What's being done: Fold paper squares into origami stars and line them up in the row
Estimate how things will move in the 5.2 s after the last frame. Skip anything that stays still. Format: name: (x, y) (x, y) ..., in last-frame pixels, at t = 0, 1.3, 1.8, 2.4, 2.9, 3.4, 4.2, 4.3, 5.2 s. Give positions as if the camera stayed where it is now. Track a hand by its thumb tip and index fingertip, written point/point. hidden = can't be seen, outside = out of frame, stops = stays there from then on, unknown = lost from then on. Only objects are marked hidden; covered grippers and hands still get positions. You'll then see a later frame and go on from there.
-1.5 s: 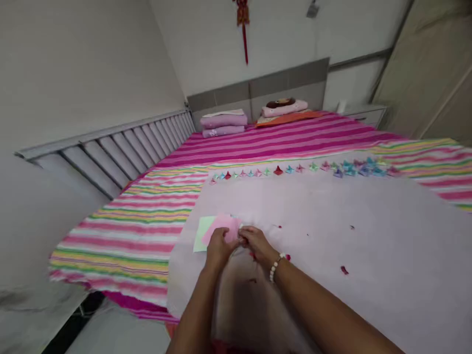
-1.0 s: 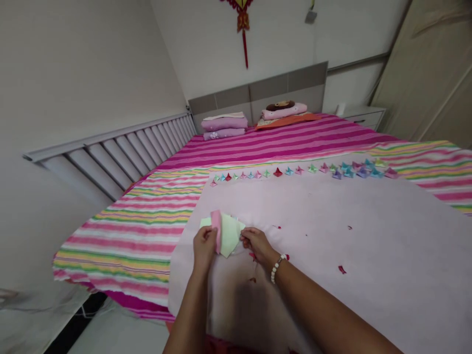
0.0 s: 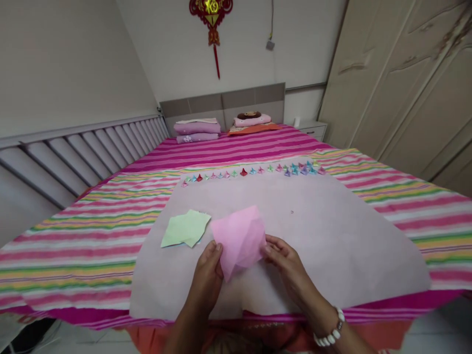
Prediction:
pink paper square: (239, 239) (252, 255) (258, 266) (257, 257) (257, 257) (257, 266) (260, 265) (260, 262) (250, 252)
left hand: (224, 242)/(223, 240) (245, 255)/(247, 248) (247, 264)/(247, 252) (225, 243)/(249, 247) (249, 261)/(248, 257) (251, 260)/(257, 260) (250, 264)/(248, 259) (244, 260)/(238, 249) (244, 258)/(249, 250)
right hand: (264, 246)/(261, 238) (273, 256)/(268, 252) (281, 248)/(273, 246) (273, 249)/(276, 257) (267, 255)/(267, 258) (266, 252)/(268, 267) (274, 245)/(277, 255) (275, 246)/(276, 253) (268, 274)/(254, 267)

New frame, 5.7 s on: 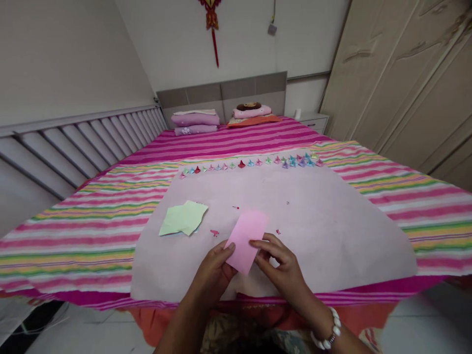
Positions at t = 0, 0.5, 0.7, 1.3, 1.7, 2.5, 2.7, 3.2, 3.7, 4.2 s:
pink paper square: (246, 240) (249, 234) (248, 234) (249, 238) (246, 247) (242, 251) (242, 254) (243, 259) (244, 258) (248, 252)
left hand: (238, 242)/(246, 235) (244, 256)/(233, 222) (245, 251)/(230, 224) (247, 252)/(246, 244) (249, 254)/(248, 245) (248, 251)/(237, 231) (250, 252)/(245, 241) (253, 244)/(250, 249) (237, 225)/(243, 231) (252, 246)/(242, 258)
right hand: (255, 254)/(249, 245) (256, 248)/(257, 251) (253, 250)/(255, 249) (253, 248)/(255, 243) (253, 248)/(257, 226) (249, 252)/(248, 256) (250, 250)/(250, 257) (249, 251)/(257, 262) (251, 250)/(260, 264) (256, 244)/(260, 256)

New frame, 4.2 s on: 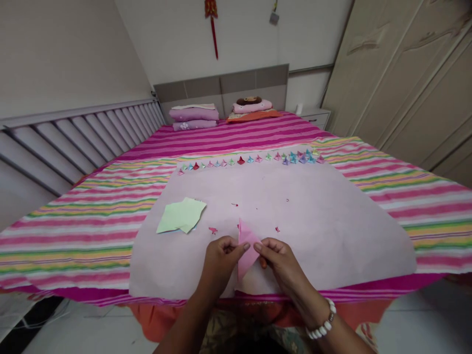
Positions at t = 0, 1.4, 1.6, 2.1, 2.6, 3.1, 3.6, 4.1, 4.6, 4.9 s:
pink paper square: (247, 251) (257, 253) (257, 253) (247, 255) (250, 252) (249, 249) (249, 247) (250, 248) (250, 251) (249, 254)
left hand: (251, 245)/(240, 257) (261, 255)/(255, 252) (260, 252)/(256, 250) (250, 250)/(247, 247) (248, 244)/(249, 240) (242, 247)/(244, 235) (240, 248)/(244, 237) (241, 250)/(247, 239) (239, 250)/(248, 241) (237, 252)/(248, 239)
right hand: (254, 243)/(259, 255) (259, 245)/(259, 247) (259, 245)/(260, 248) (253, 243)/(256, 253) (254, 238)/(245, 238) (247, 247)/(246, 240) (248, 246)/(243, 236) (251, 245)/(243, 245) (254, 248)/(245, 242) (252, 249)/(247, 241)

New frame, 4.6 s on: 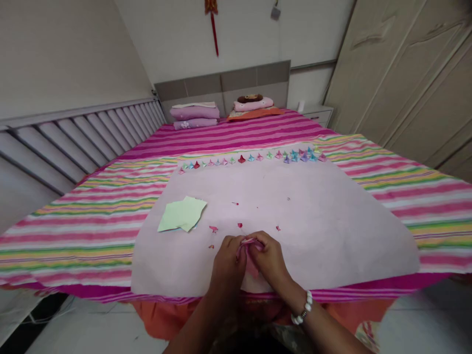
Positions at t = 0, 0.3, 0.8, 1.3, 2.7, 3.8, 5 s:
pink paper square: (250, 250) (249, 252) (248, 236) (243, 242) (252, 244) (248, 243) (244, 239)
left hand: (239, 249)/(248, 239) (237, 251)/(248, 237) (240, 236)/(247, 238) (252, 247)/(251, 245) (244, 235)/(247, 237) (246, 240)/(251, 248) (247, 247)/(250, 238)
right hand: (255, 247)/(245, 241) (252, 248)/(248, 239) (252, 251)/(250, 242) (247, 250)/(252, 254) (250, 245)/(253, 248) (250, 245)/(256, 257) (260, 248)/(259, 240)

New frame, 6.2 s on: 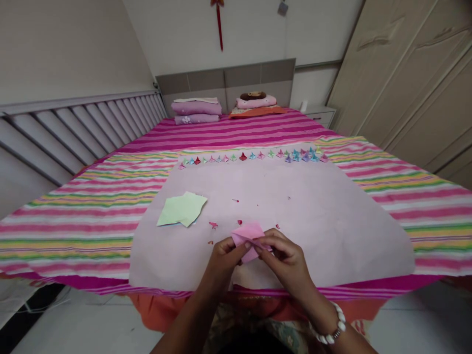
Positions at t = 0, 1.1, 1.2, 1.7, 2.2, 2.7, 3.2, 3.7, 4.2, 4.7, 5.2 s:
pink paper square: (249, 240) (252, 240) (252, 241) (252, 232) (259, 256) (255, 246) (252, 245) (252, 246) (249, 255) (245, 251) (247, 256)
left hand: (251, 242)/(252, 250) (254, 240)/(253, 243) (249, 238)/(247, 244) (255, 242)/(252, 242) (256, 258)/(249, 267) (244, 235)/(253, 234) (250, 244)/(255, 245) (248, 244)/(254, 241) (247, 243)/(246, 246) (250, 247)/(245, 242) (250, 241)/(239, 257)
right hand: (257, 246)/(254, 245) (254, 246)/(256, 238) (254, 247)/(256, 235) (258, 241)/(260, 225) (265, 254)/(257, 231) (261, 243)/(265, 244) (257, 245)/(259, 244) (258, 246)/(256, 242) (258, 252)/(254, 252) (250, 247)/(252, 252) (248, 250)/(254, 256)

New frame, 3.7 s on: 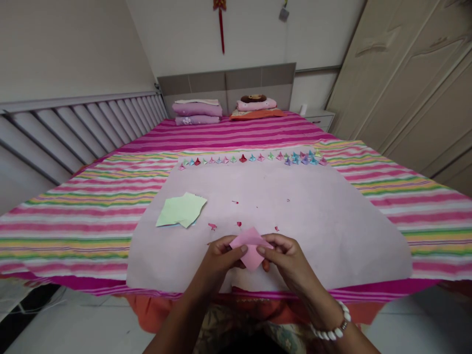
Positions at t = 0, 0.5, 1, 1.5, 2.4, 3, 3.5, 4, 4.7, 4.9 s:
pink paper square: (251, 248) (249, 257) (244, 253) (246, 258) (253, 252) (253, 253) (255, 247) (257, 245) (252, 250) (252, 250)
left hand: (248, 246)/(254, 243) (247, 244)/(246, 247) (250, 249)/(244, 244) (250, 243)/(239, 259) (250, 247)/(243, 262) (245, 246)/(241, 261) (247, 241)/(247, 241) (252, 249)/(242, 235) (249, 249)/(252, 236) (245, 249)/(253, 236)
right hand: (258, 248)/(256, 244) (258, 254)/(254, 254) (250, 249)/(252, 254) (247, 252)/(253, 258) (253, 245)/(258, 252) (256, 237)/(258, 253) (252, 241)/(256, 248) (258, 236)/(262, 246) (256, 244)/(251, 244) (261, 246)/(253, 241)

